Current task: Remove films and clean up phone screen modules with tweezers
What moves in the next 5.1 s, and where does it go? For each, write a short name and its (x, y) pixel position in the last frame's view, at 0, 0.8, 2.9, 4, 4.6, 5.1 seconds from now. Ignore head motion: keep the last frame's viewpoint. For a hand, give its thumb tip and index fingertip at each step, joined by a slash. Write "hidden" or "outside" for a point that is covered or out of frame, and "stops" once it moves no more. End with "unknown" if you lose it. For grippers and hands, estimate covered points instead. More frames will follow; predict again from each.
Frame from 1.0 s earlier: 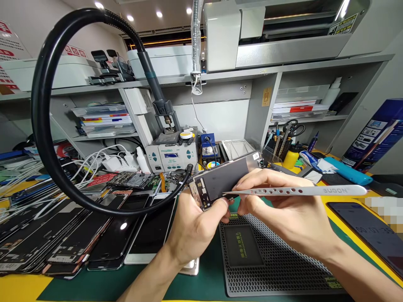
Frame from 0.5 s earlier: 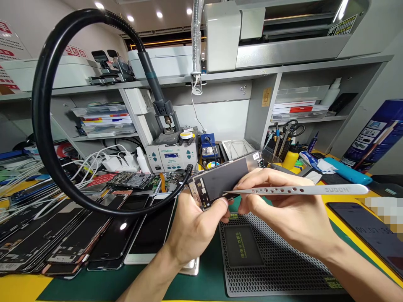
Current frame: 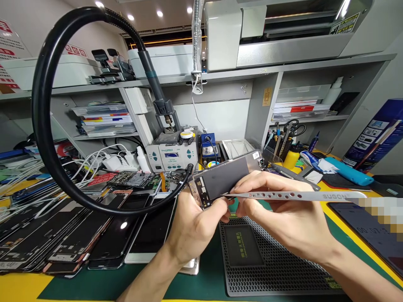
phone screen module: (225, 179) (225, 177) (222, 171) (232, 196) (211, 184) (198, 178)
silver metal tweezers: (295, 195) (296, 197) hidden (281, 160) (289, 155) (280, 217)
left hand: (227, 200)/(239, 203) (228, 200)/(240, 200) (227, 190)/(233, 202) (211, 171)/(253, 193) (198, 165)/(232, 171) (183, 164)/(210, 162)

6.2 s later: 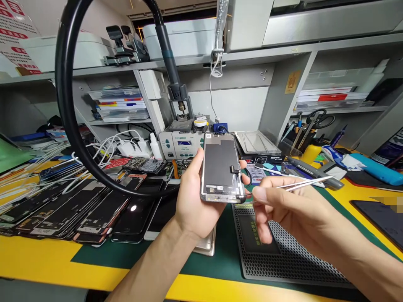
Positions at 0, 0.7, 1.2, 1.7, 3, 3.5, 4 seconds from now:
phone screen module: (222, 167) (247, 165) (254, 163) (250, 164) (215, 162) (218, 157) (224, 159)
silver metal tweezers: (293, 186) (279, 185) (277, 186) (281, 184) (320, 208) (336, 219) (362, 216)
left hand: (205, 147)/(238, 147) (239, 161)/(257, 179) (249, 165)/(241, 190) (241, 158)/(246, 170) (195, 143)/(223, 141) (202, 144)/(221, 147) (211, 153)/(228, 146)
right hand: (251, 190)/(264, 212) (241, 200)/(259, 219) (240, 201)/(256, 217) (243, 196)/(259, 213) (256, 188)/(257, 201) (268, 190)/(268, 195) (290, 184)/(282, 186)

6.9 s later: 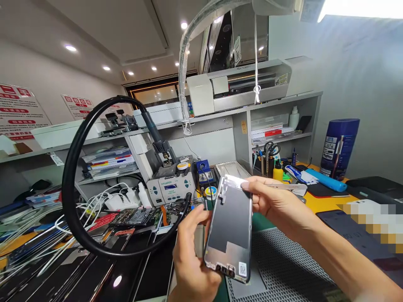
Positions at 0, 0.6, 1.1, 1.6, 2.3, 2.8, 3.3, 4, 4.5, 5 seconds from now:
phone screen module: (230, 226) (223, 236) hidden hidden (219, 245) (218, 244) (217, 243) stops
silver metal tweezers: (268, 195) (273, 206) (268, 235) (261, 233) (260, 229) (262, 232) (274, 214) (274, 221) (280, 223) (286, 215)
left hand: (211, 221)/(202, 208) (204, 209)/(250, 235) unknown
right hand: (241, 183)/(242, 191) (240, 184)/(235, 187) (240, 215)/(237, 205) (239, 216)/(231, 210) (235, 213)/(227, 212) (238, 216)/(230, 212) (243, 206)/(240, 204) (244, 210)/(235, 205) (246, 209)/(236, 210) (250, 207)/(244, 210)

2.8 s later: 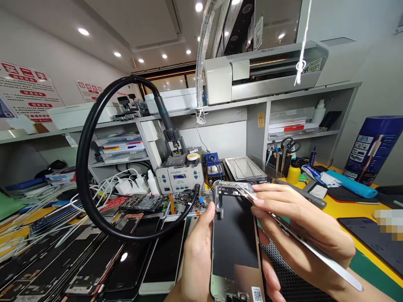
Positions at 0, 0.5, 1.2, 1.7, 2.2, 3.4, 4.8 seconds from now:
silver metal tweezers: (296, 235) (315, 216) (316, 224) (326, 227) (332, 219) (328, 210) (327, 224)
left hand: (209, 206)/(268, 246) (212, 206)/(276, 256) (214, 204)/(275, 265) (218, 208)/(273, 270) (220, 206)/(273, 270) (213, 204)/(276, 271) (217, 205)/(278, 281)
right hand: (261, 213)/(256, 208) (270, 203)/(268, 200) (272, 207)/(265, 201) (274, 207)/(266, 207) (277, 204)/(274, 208) (279, 201)/(279, 207) (275, 210)/(271, 206)

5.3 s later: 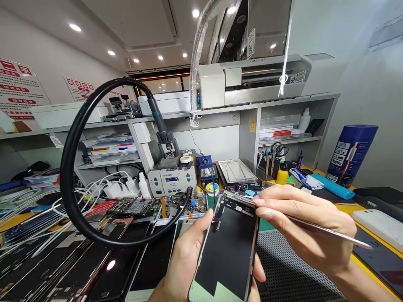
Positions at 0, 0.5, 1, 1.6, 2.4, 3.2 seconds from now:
phone screen module: (228, 247) (228, 247) (227, 247) (237, 273) (191, 210) (197, 216)
silver metal tweezers: (302, 221) (301, 219) (303, 216) (277, 201) (245, 204) (224, 219)
left hand: (209, 208)/(262, 282) (207, 208)/(262, 279) (207, 206)/(264, 275) (225, 221)/outside (196, 199)/(202, 187) (189, 194)/(209, 198)
right hand: (261, 208)/(255, 210) (260, 204)/(255, 208) (266, 201)/(264, 210) (250, 207)/(264, 224) (238, 194)/(232, 210) (234, 223)/(241, 224)

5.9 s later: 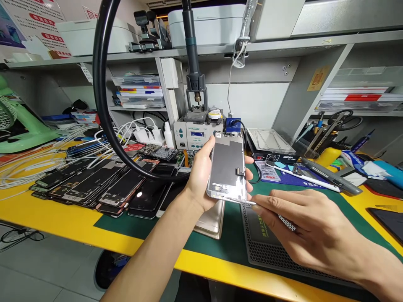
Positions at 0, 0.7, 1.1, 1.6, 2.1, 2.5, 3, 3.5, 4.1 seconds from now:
phone screen module: (227, 167) (228, 170) (229, 162) (234, 165) (233, 166) (232, 168) (234, 167) stops
silver metal tweezers: (277, 216) (272, 214) (266, 214) (262, 212) (265, 215) (258, 212) (259, 213) (255, 212) (260, 215)
left hand: (216, 141)/(255, 160) (217, 145)/(253, 163) (212, 130)/(261, 154) (216, 132)/(267, 160) (218, 138)/(262, 161) (219, 140)/(261, 162) (220, 138)/(265, 163) (219, 141)/(261, 163) (220, 137)/(264, 164)
right hand: (266, 210)/(260, 218) (265, 206)/(264, 220) (260, 212)/(256, 213) (259, 215)/(255, 214) (259, 211)/(265, 226) (261, 211)/(255, 215) (254, 212)/(259, 224) (259, 212)/(259, 222) (254, 213)/(261, 226)

